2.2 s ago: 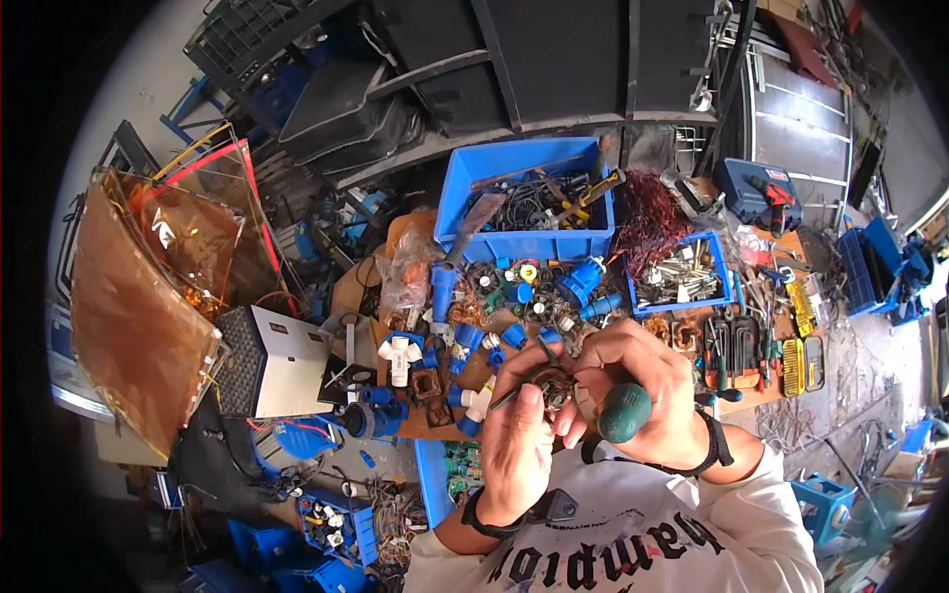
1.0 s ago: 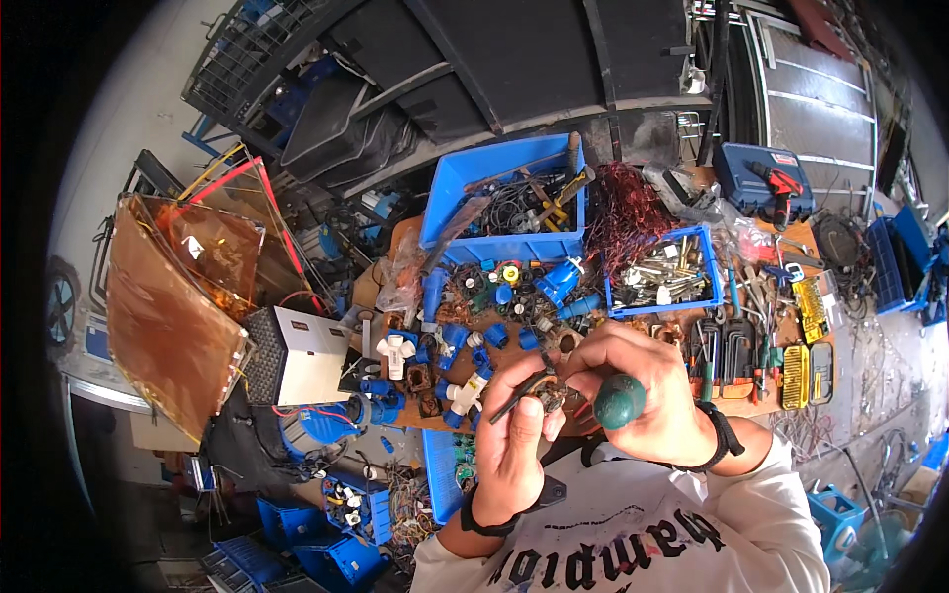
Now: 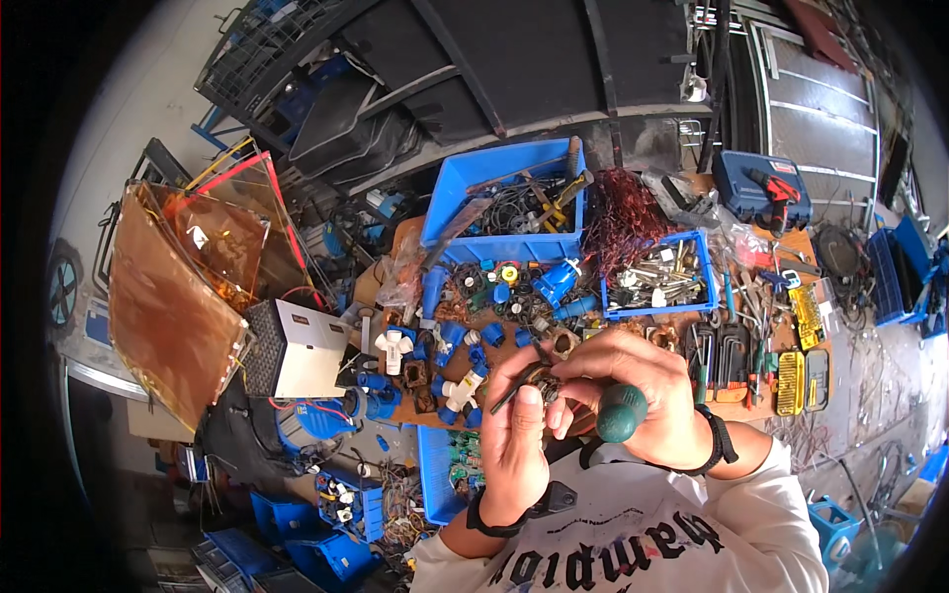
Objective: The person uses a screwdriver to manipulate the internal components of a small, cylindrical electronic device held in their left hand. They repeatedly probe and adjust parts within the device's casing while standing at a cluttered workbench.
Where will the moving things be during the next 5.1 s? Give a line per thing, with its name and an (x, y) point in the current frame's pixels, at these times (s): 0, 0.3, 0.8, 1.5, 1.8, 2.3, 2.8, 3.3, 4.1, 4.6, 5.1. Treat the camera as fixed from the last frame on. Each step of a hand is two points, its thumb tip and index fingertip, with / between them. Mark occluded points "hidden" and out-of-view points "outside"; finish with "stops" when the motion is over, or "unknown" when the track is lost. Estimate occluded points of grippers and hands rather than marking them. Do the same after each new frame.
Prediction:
green-handled screwdriver: (620, 412) (609, 420) (619, 396) (626, 391) (578, 388) (422, 384) (370, 353) (347, 342) (352, 316) (410, 284) (407, 258)
small cylindrical motor part with metal bracket: (538, 387) (543, 386) (559, 378) (525, 372) (474, 371) (388, 353) (337, 340) (329, 341) (332, 332) (354, 367) (384, 424)
left hand: (527, 386)/(544, 343) (541, 388)/(544, 352) (553, 389)/(553, 351) (520, 381)/(526, 346) (460, 376)/(474, 343) (382, 356)/(393, 331) (321, 333)/(349, 317) (314, 337)/(340, 322) (327, 339)/(331, 322) (351, 366)/(363, 358) (382, 422)/(388, 419)
right hand: (570, 398)/(566, 368) (573, 401)/(567, 374) (586, 384)/(584, 353) (589, 375)/(583, 360) (533, 384)/(526, 364) (410, 365)/(403, 345) (360, 347)/(355, 337) (341, 343)/(330, 330) (337, 330)/(339, 321) (398, 296)/(402, 298) (395, 266)/(401, 263)

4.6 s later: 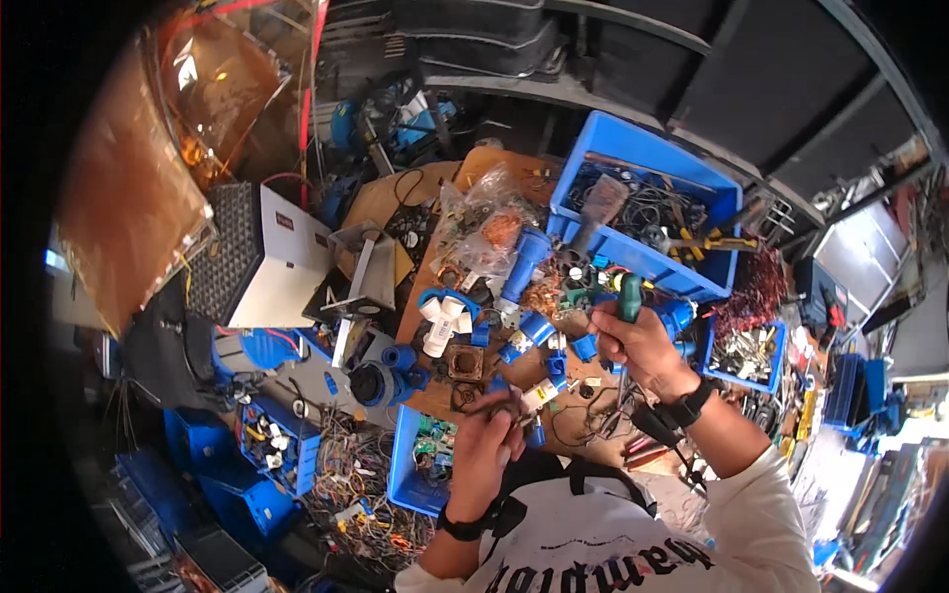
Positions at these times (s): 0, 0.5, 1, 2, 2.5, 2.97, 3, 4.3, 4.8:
green-handled screwdriver: (627, 308) (537, 221) (545, 237) (616, 390) hidden hidden hidden hidden hidden
small cylindrical motor part with metal bracket: (501, 412) (456, 452) (454, 436) (540, 418) (709, 403) (804, 459) (806, 465) (837, 497) (830, 517)
left hand: (502, 415)/(516, 399) (453, 451)/(459, 444) (452, 434)/(460, 431) (543, 418)/(544, 414) (701, 412)/(714, 391) (804, 476)/(811, 442) (808, 481)/(815, 447) (817, 513)/(833, 510) (810, 532)/(825, 530)
right hand: (598, 314)/(597, 317) (513, 225)/(515, 221) (526, 248)/(528, 247) (617, 403)/(624, 386) (724, 432)/(711, 411) (801, 474)/(796, 472) (805, 475)/(799, 474) (850, 490)/(844, 487) (840, 509)/(838, 504)

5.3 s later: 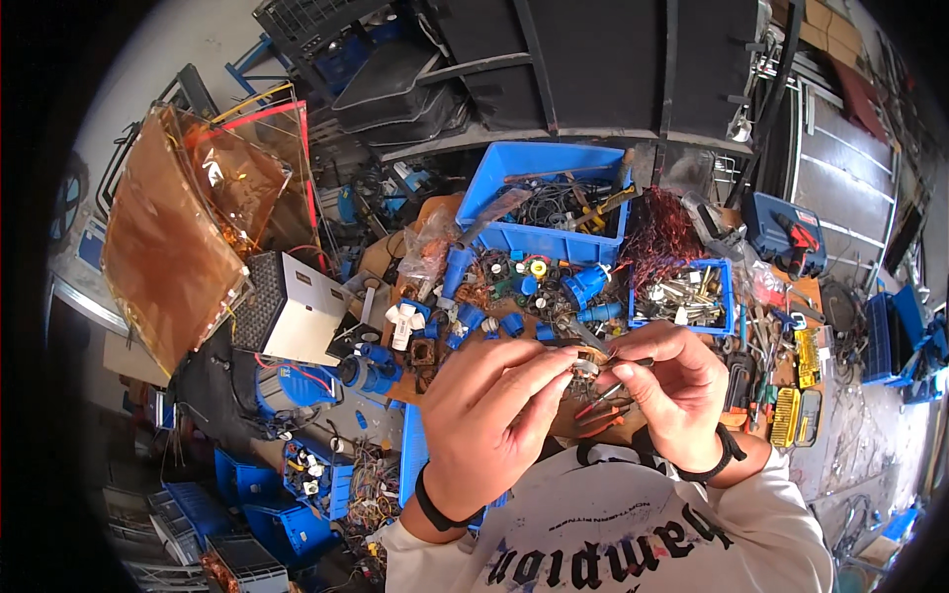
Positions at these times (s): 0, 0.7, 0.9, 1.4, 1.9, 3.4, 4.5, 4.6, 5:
right hand: (619, 374)/(624, 356) (627, 360)/(631, 343) (631, 353)/(634, 340) (618, 356)/(620, 348) (623, 351)/(624, 344) (628, 336)/(622, 342) (617, 372)/(621, 356) (614, 381)/(621, 362) (605, 396)/(621, 386)

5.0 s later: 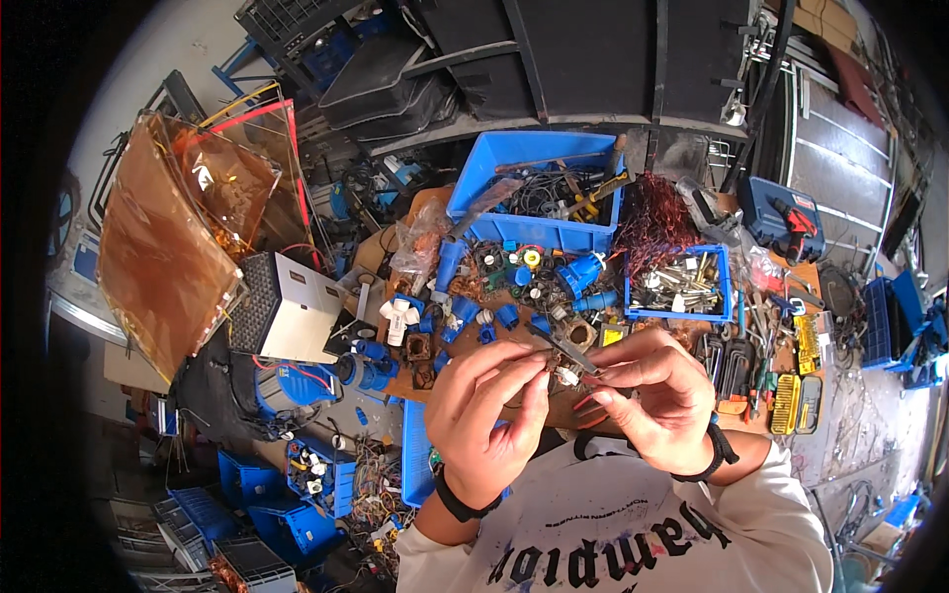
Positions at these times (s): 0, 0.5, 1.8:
left hand: (538, 375)/(536, 361) (537, 376)/(536, 364) (570, 384)/(570, 374)
right hand: (597, 396)/(613, 385) (597, 411)/(602, 394) (616, 374)/(618, 362)

